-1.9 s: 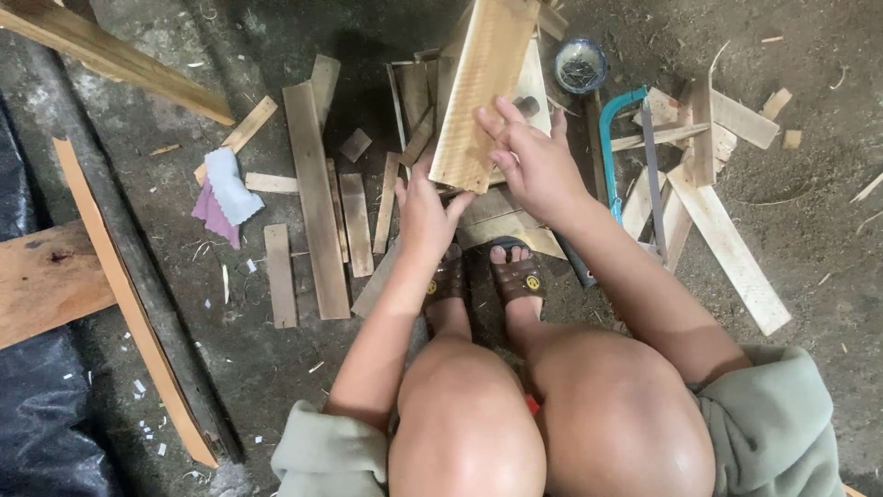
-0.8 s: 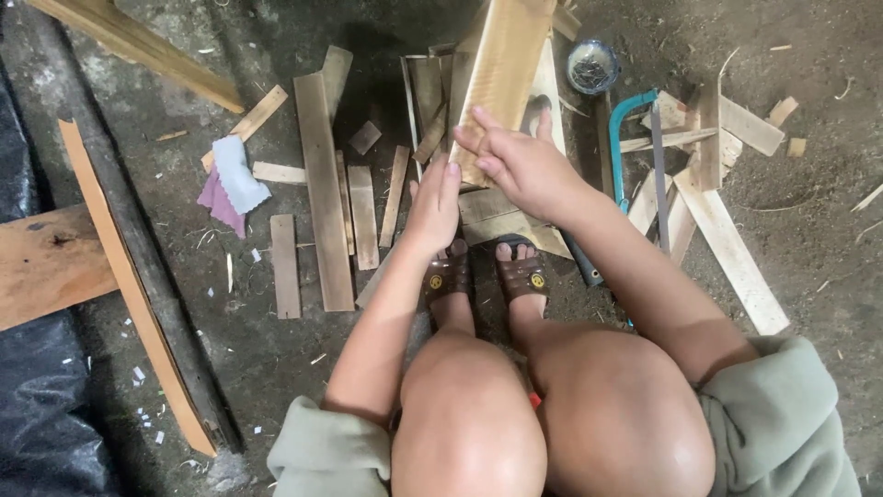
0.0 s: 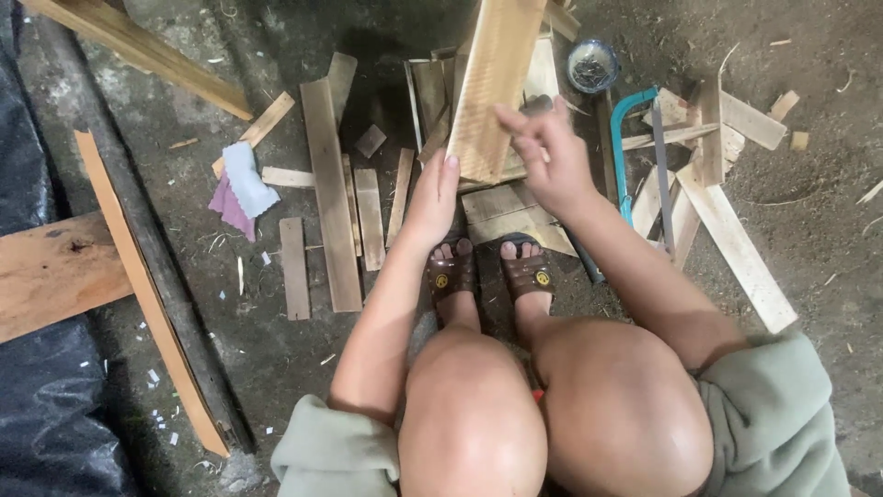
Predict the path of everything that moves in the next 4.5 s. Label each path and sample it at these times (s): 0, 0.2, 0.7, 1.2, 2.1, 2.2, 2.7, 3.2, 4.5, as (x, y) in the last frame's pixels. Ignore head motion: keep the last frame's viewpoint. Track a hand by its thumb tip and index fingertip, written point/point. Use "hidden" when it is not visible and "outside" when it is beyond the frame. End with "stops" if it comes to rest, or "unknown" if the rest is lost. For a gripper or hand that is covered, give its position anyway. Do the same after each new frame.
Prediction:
four-sided wooden frame: (493, 86) (491, 83) (492, 83) (496, 76) (497, 77) (496, 76) (508, 68) (506, 96) (517, 105)
left hand: (455, 158)/(457, 155) (451, 156)/(463, 156) (456, 152)/(459, 146) (456, 151)/(458, 132) (453, 155)/(459, 138) (449, 160)/(459, 142) (492, 176)/(450, 125) (518, 150)/(521, 30) (534, 177)/(602, 100)
right hand: (510, 142)/(517, 147) (499, 184)/(518, 177) (488, 211)/(503, 197) (498, 194)/(503, 182) (508, 191)/(513, 181) (509, 192)/(515, 182) (526, 175)/(531, 171) (630, 119)/(610, 128) (636, 90)/(605, 110)

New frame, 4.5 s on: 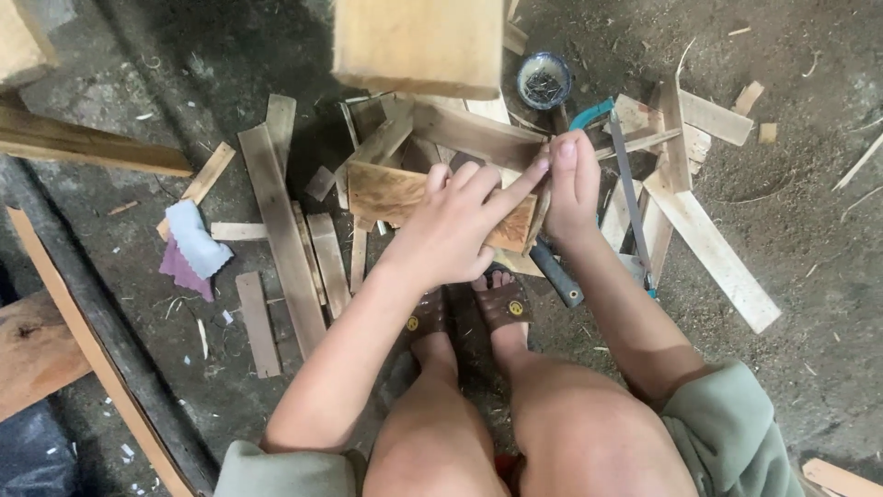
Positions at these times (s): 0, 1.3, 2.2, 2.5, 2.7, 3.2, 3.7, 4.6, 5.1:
four-sided wooden frame: (453, 168) (450, 176) (454, 176) (454, 175) (453, 176) (453, 162) (453, 150) (439, 142) (442, 147)
left hand: (481, 243)/(540, 165) (487, 251)/(538, 182) (498, 248)/(522, 189) (511, 251)/(521, 185) (512, 253)/(523, 186) (511, 242)/(505, 184) (502, 239)/(462, 194) (476, 257)/(435, 232) (477, 261)/(434, 241)
right hand: (579, 142)/(550, 161) (557, 147)/(534, 166) (559, 143)/(539, 164) (557, 142)/(537, 163) (554, 145)/(536, 163) (521, 134)/(510, 142) (435, 147)/(455, 152) (375, 219)/(387, 204) (378, 224)/(392, 210)

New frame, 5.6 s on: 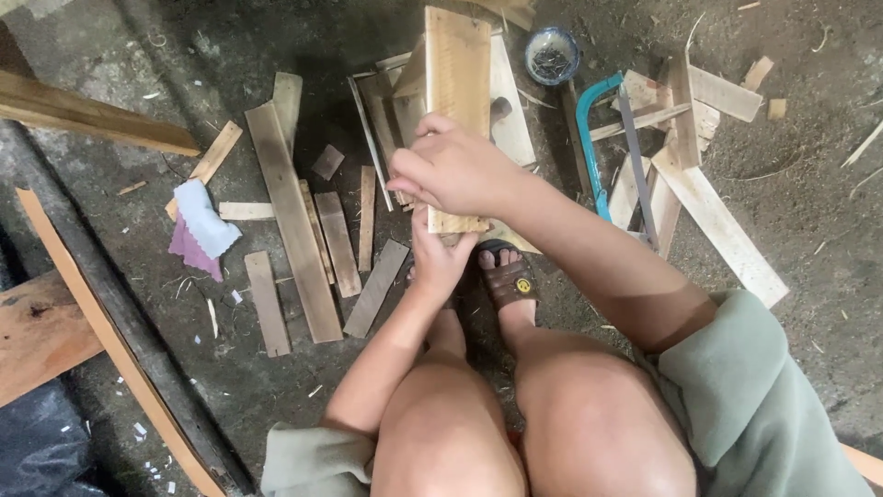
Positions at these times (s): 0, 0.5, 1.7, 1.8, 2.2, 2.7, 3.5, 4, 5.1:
four-sided wooden frame: (451, 116) (450, 119) (447, 129) (449, 128) (447, 126) (452, 127) (455, 129) (454, 127) (424, 92)
left hand: (473, 233)/(435, 213) (478, 236)/(436, 218) (432, 224)/(447, 215) (433, 225)/(448, 214) (432, 231)/(445, 224) (494, 249)/(451, 190) (456, 230)/(453, 200) (453, 228)/(451, 199) (399, 162)/(402, 128)
right hand: (389, 189)/(402, 178) (391, 192)/(412, 184) (459, 229)/(473, 231) (460, 231)/(474, 233) (462, 229)/(475, 231) (472, 224)/(484, 224) (474, 226)/(487, 226) (469, 231)/(487, 227) (437, 177)/(454, 173)

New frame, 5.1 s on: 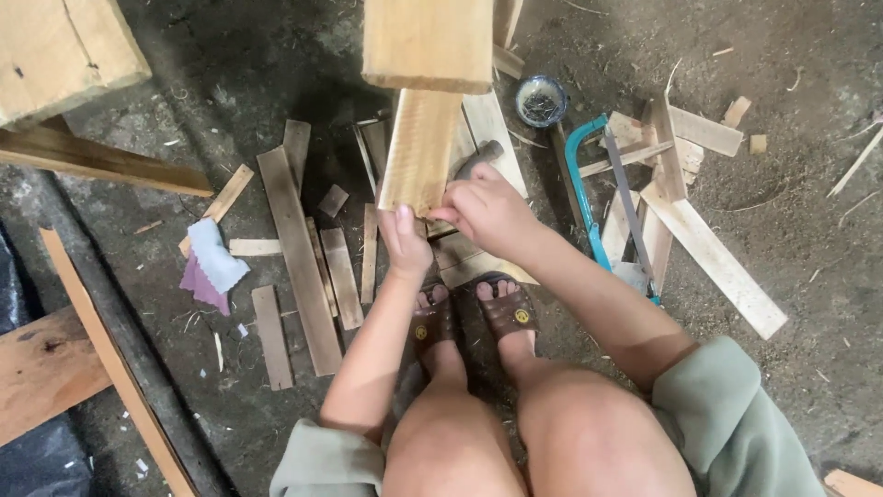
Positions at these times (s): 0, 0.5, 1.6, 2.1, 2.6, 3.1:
four-sided wooden frame: (421, 138) (431, 142) (462, 140) (448, 134) (441, 135) (433, 141)
short brown wooden slat: hidden hidden hidden (415, 233) (323, 226) (301, 241)
left hand: (399, 200)/(402, 169) (432, 205)/(438, 179) (455, 234)/(431, 175) (438, 247)/(400, 218) (349, 270)/(352, 267) (417, 238)/(365, 201)
right hand: (434, 213)/(450, 210) (453, 205)/(466, 205) (501, 196)/(505, 191) (449, 187)/(464, 189) (447, 189)/(457, 195) (440, 176)/(445, 194)

